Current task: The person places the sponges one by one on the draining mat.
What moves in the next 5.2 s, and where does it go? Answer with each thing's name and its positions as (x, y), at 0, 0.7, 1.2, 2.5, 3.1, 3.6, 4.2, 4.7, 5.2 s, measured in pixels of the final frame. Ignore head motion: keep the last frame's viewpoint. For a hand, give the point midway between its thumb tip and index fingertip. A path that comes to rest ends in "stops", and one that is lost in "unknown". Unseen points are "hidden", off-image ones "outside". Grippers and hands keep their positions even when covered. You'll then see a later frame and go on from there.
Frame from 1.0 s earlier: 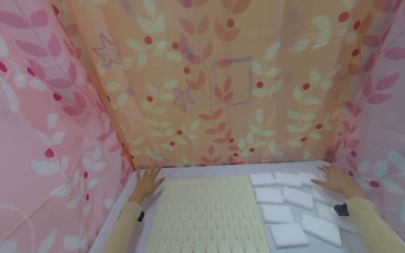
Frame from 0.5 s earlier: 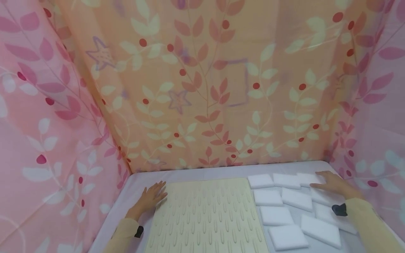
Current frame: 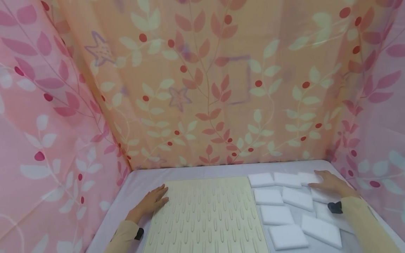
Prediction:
white rectangular sponge: (309, 179) (311, 176) (312, 170) (286, 169) (274, 170) (265, 173) (254, 177) (245, 177) (239, 179)
right hand: (314, 180) (314, 178) (314, 172) (287, 170) (275, 172) (264, 174) (252, 178) (243, 178) (237, 179)

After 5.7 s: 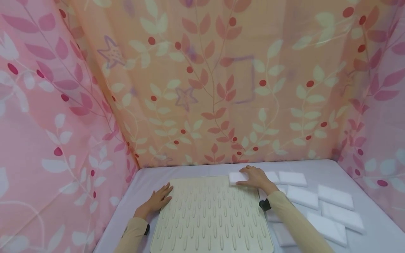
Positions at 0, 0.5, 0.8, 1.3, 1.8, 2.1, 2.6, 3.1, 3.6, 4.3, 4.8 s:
right hand: (238, 179) (238, 180) (240, 178) (252, 173) (266, 173) (276, 173) (288, 176) (302, 179) (320, 186) (337, 197) (342, 198)

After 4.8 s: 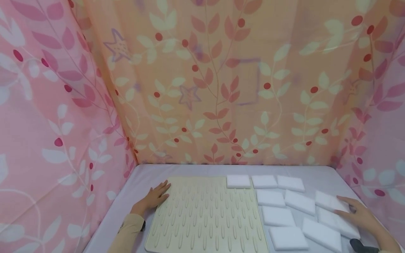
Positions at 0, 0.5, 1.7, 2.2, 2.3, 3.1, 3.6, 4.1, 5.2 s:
white rectangular sponge: (332, 202) (335, 201) (322, 195) (308, 193) (305, 193) (277, 189) (264, 189) (252, 192) (241, 193)
right hand: (339, 205) (344, 203) (331, 197) (314, 195) (311, 194) (282, 191) (268, 192) (255, 193) (244, 195)

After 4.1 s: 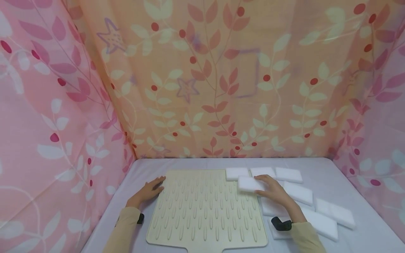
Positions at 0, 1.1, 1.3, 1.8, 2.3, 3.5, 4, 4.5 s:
white rectangular sponge: (251, 185) (240, 186) stops
right hand: (255, 186) (243, 188) (244, 188) (248, 188) (258, 190) (299, 196) (319, 200) (331, 207)

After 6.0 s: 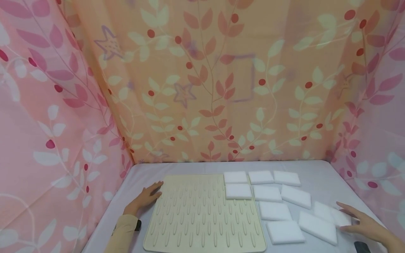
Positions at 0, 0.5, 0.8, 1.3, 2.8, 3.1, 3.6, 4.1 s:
white rectangular sponge: (333, 216) (332, 210) (332, 207) (316, 200) (266, 193) (257, 196) (246, 199) (241, 205)

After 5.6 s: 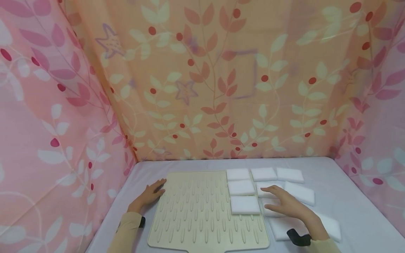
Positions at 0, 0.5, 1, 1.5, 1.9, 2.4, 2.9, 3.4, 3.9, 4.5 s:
white rectangular sponge: (328, 226) (328, 226) (328, 226) (328, 226) (328, 226) (320, 224) (324, 224) (325, 219) (316, 214) (301, 209)
right hand: (263, 199) (286, 202) (301, 209) (313, 216) (320, 221) (324, 226) (331, 227) (332, 220) (323, 215) (306, 211)

